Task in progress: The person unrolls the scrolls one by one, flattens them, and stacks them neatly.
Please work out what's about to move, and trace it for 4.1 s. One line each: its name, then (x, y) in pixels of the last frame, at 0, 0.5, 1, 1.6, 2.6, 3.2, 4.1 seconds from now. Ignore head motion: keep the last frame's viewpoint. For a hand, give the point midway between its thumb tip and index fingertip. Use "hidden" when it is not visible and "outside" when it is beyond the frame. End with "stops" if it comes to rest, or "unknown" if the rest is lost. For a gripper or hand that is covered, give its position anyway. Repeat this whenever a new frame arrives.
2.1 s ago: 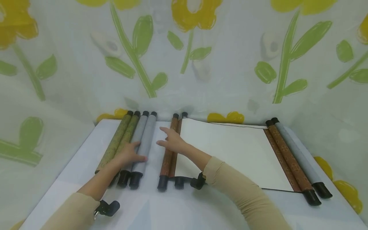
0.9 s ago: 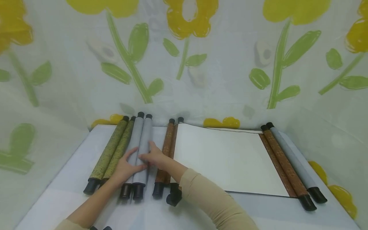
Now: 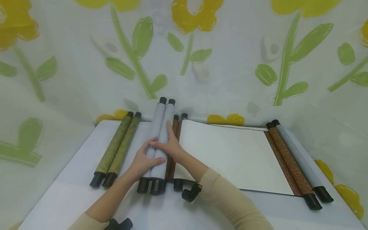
gray scroll with black end caps: (160, 142) (172, 141) (184, 140) (197, 143) (206, 147) stops
left hand: (159, 148) (172, 146) (185, 143) (198, 141) (203, 145) stops
right hand: (159, 130) (171, 129) (185, 128) (198, 130) (212, 136) stops

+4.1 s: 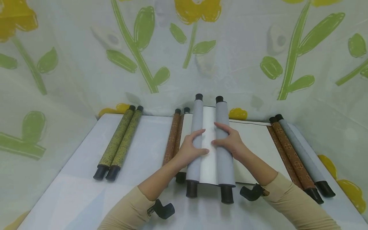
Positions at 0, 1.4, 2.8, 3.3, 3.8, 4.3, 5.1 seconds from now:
left hand: (206, 140) (198, 139) (192, 138) (194, 139) (191, 139) stops
right hand: (213, 133) (221, 132) (225, 131) (223, 133) (226, 132) stops

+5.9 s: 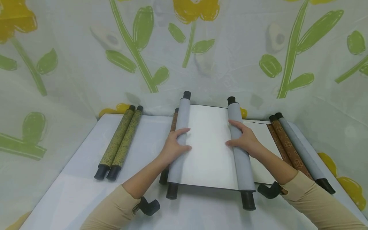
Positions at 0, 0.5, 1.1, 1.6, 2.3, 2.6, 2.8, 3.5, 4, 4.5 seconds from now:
left hand: (189, 139) (184, 138) (187, 139) (182, 139) (183, 139) (179, 138) (178, 137) (175, 138) (173, 138) (171, 137)
right hand: (227, 132) (230, 132) (229, 132) (233, 132) (234, 132) (236, 132) (237, 131) (241, 130) (239, 131) (243, 131)

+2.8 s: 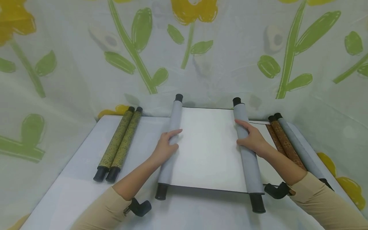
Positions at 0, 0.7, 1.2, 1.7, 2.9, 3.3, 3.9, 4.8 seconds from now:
left hand: (177, 138) (175, 139) (173, 139) (170, 138) (166, 138) (167, 139) (162, 137) (159, 137)
right hand: (236, 132) (241, 131) (239, 132) (242, 132) (246, 132) (243, 133) (248, 131) (250, 130)

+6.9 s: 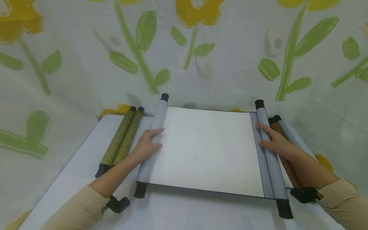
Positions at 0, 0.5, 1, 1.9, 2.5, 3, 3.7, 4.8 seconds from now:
left hand: (160, 137) (160, 137) (159, 138) (159, 138) (155, 137) (152, 136) (152, 136) (149, 133)
right hand: (258, 132) (259, 133) (260, 132) (261, 132) (262, 134) (262, 134) (262, 135) (266, 131)

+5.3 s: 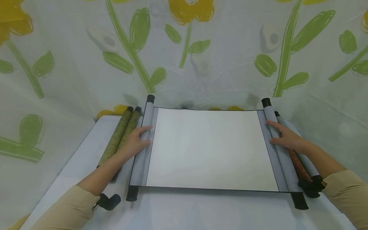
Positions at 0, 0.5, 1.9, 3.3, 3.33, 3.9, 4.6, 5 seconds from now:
left hand: (148, 134) (155, 133) (163, 133) (148, 132) (147, 132) (131, 129) (114, 133) (113, 138)
right hand: (268, 130) (271, 130) (269, 135) (248, 131) (247, 131) (232, 131) (206, 130) (190, 130)

